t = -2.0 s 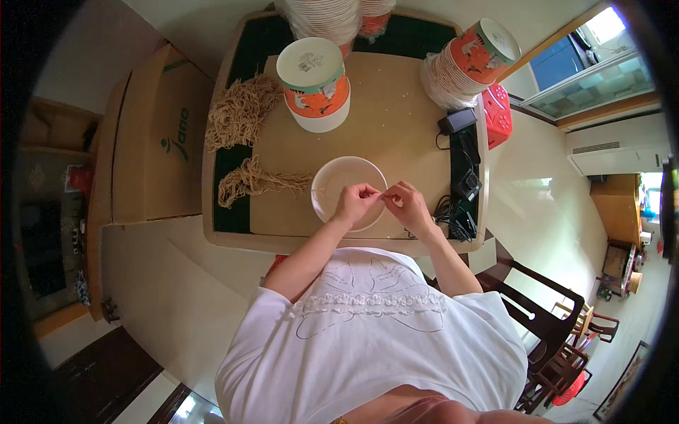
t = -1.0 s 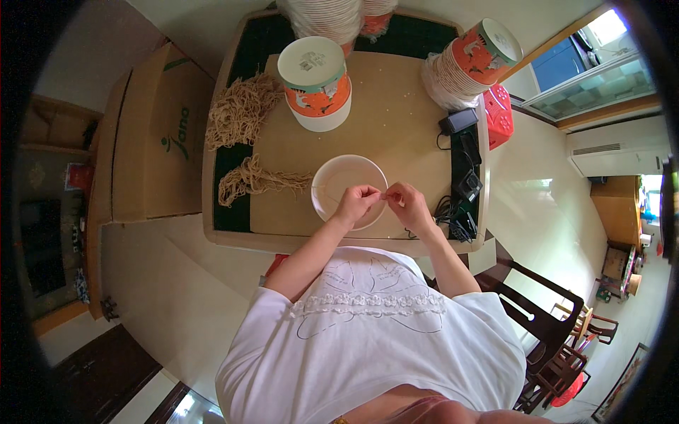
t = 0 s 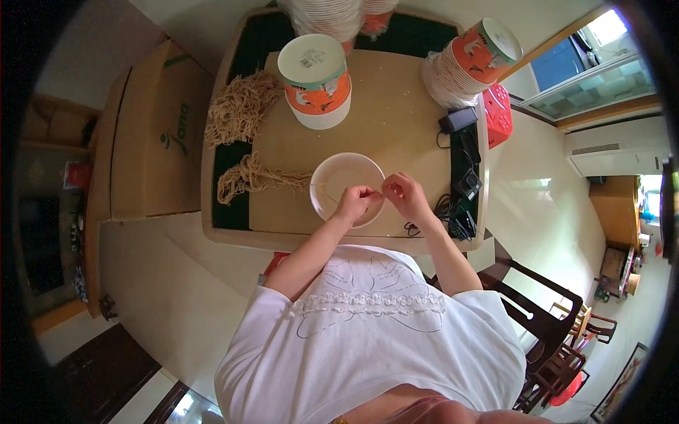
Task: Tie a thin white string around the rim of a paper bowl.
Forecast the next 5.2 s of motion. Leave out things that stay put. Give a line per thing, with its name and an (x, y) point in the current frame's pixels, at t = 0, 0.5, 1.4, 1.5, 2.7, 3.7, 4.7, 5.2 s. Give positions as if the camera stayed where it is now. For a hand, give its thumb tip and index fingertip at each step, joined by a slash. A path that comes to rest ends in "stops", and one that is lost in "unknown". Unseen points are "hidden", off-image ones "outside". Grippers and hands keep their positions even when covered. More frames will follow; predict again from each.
left hand: (380, 195)/(379, 198) (380, 192)/(382, 192) (377, 191)/(381, 192) (377, 191)/(381, 193) (375, 191)/(378, 193) (373, 189)/(374, 193) (369, 187)/(368, 193) (356, 183)/(352, 179)
right hand: (387, 190)/(388, 188) (394, 189)/(394, 187) (387, 196)/(388, 194) (387, 196)/(388, 194) (383, 200)/(385, 194) stops

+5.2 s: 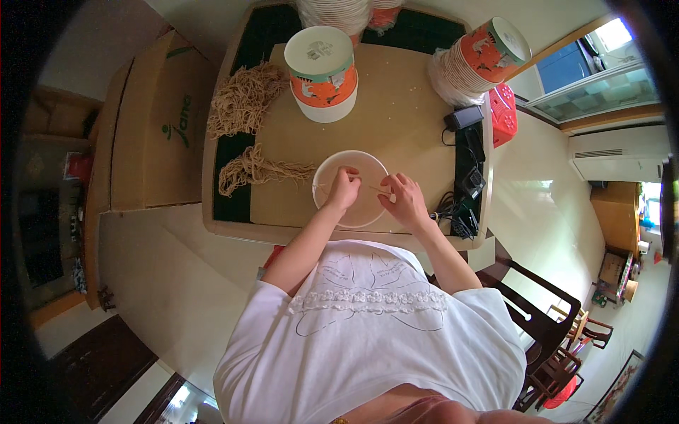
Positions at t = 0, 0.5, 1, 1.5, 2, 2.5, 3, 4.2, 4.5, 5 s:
orange and white paper bowl: (351, 189) (345, 186) (344, 202) (347, 197) (345, 200) (345, 198) (345, 197) (364, 187) (356, 169) (374, 159)
thin pale string: (371, 188) (375, 187) (367, 186) (375, 196) (367, 191) (372, 193) (375, 191) (391, 175) (391, 165) (395, 157)
left hand: (359, 177)/(355, 173) (366, 178)/(359, 169) (360, 184)/(357, 183) (369, 201)/(367, 201) (356, 193)/(353, 193) (366, 196)/(362, 192) (371, 191)/(371, 189) (389, 169)/(386, 182) (380, 153)/(380, 166) (391, 149)/(391, 161)
right hand: (383, 198)/(385, 185) (379, 197)/(384, 182) (381, 194)/(380, 184) (386, 193)/(388, 184) (381, 191)/(382, 183) (381, 192)/(383, 184) (381, 194)/(385, 186) (391, 176)/(393, 176) (395, 173)/(399, 152) (428, 170)/(434, 157)

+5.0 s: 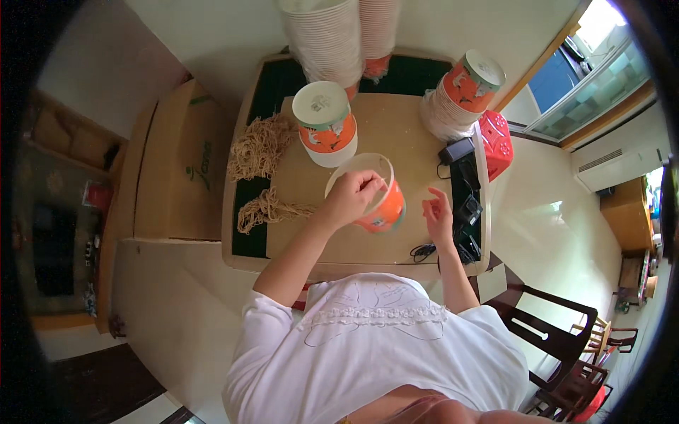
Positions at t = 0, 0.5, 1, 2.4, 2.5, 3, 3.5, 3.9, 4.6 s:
orange and white paper bowl: (369, 195) (357, 192) (370, 225) (437, 50) (437, 47) (431, 41) (483, 69) (473, 83) (475, 83)
thin pale string: (385, 191) (388, 191) hidden (405, 79) (398, 78) (403, 71) hidden hidden hidden
left hand: (381, 185)/(383, 195) (384, 192)/(387, 196) (397, 205)/(403, 208) (347, 301)/(349, 305) (357, 293)/(358, 295) (355, 316)/(357, 318) (366, 307)/(367, 312) (369, 309)/(371, 311) (351, 301)/(361, 303)
right hand: (423, 204)/(428, 192) (406, 207)/(410, 191) (385, 206)/(382, 183) (464, 38)/(460, 33) (465, 39)/(461, 33) (461, 36)/(457, 28) (498, 60)/(497, 56) (488, 81)/(486, 73) (478, 81)/(481, 72)

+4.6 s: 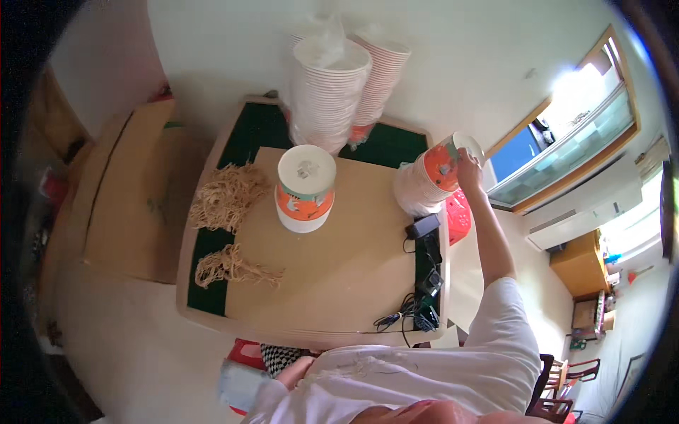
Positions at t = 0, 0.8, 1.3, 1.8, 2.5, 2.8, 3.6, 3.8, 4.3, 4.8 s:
orange and white paper bowl: (307, 180) (301, 184) (301, 183) (306, 179) (356, 276) (332, 295) (334, 288) stops
thin pale string: hidden hidden hidden hidden hidden hidden (262, 278) (245, 268) (205, 256) (307, 247)
left hand: (314, 365)/(323, 366) (297, 222)/(298, 224) (302, 220)/(305, 222) (305, 217)/(307, 219) (314, 279)/(320, 263) (301, 302)/(298, 288) (266, 284)/(262, 284) (243, 265)/(240, 267) (174, 235)/(174, 229) (314, 249)/(315, 243)
right hand: (456, 160)/(459, 151) (308, 196)/(306, 191) (309, 193)/(308, 192) (320, 189)/(319, 186) (387, 262)/(374, 262) (367, 271)/(360, 272) (376, 264)/(377, 251) (389, 259)/(389, 247) (386, 254)/(384, 245) (326, 262)/(325, 233)

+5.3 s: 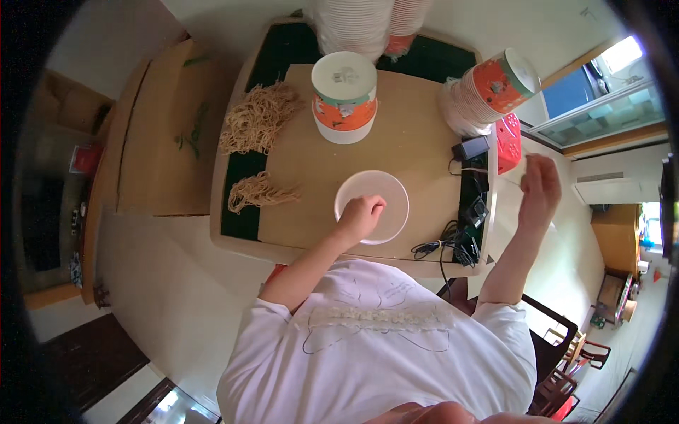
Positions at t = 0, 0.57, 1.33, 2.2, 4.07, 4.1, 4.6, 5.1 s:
orange and white paper bowl: (371, 207) (367, 206) (340, 212) (335, 212) (351, 214) stops
thin pale string: (474, 171) (470, 193) (430, 187) (422, 191) (384, 219) (384, 219) (377, 229) (386, 225)
left hand: (381, 204)/(383, 202) (400, 219)/(391, 206) (360, 229)/(360, 204) (366, 220)/(365, 219) (378, 225)/(381, 214) (379, 225)/(381, 214) (373, 215)/(376, 218) (383, 217)/(380, 216)
right hand: (530, 160)/(530, 154) (483, 179)/(483, 177) (374, 215)/(373, 210) (377, 226)/(376, 219) (388, 228)/(387, 223) (388, 228)/(387, 224) (391, 226)/(390, 222) (383, 238)/(384, 235)

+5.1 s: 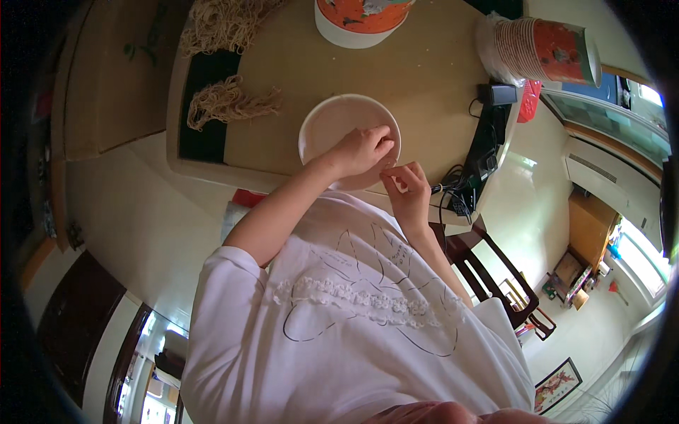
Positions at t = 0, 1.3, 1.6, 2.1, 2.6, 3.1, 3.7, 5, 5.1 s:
orange and white paper bowl: (349, 141) (348, 142) (344, 142) (339, 140) stops
thin pale string: (390, 161) (387, 165) (389, 158) (385, 147) (376, 144) (373, 147) (381, 150) stops
left hand: (388, 151)/(384, 147) (387, 158)/(388, 160) (386, 153)/(387, 154) (383, 152)/(384, 150) (376, 152)/(371, 149) (372, 150)/(366, 149) (374, 151)/(373, 150) (372, 152)/(376, 153) (374, 155)/(377, 156)
right hand: (384, 178)/(386, 174) (386, 176)/(386, 170) (391, 167)/(393, 162) (393, 151)/(393, 147) (382, 147)/(382, 142) (381, 154)/(377, 147) (390, 155)/(389, 147) (387, 161)/(385, 154) (388, 161)/(385, 153)

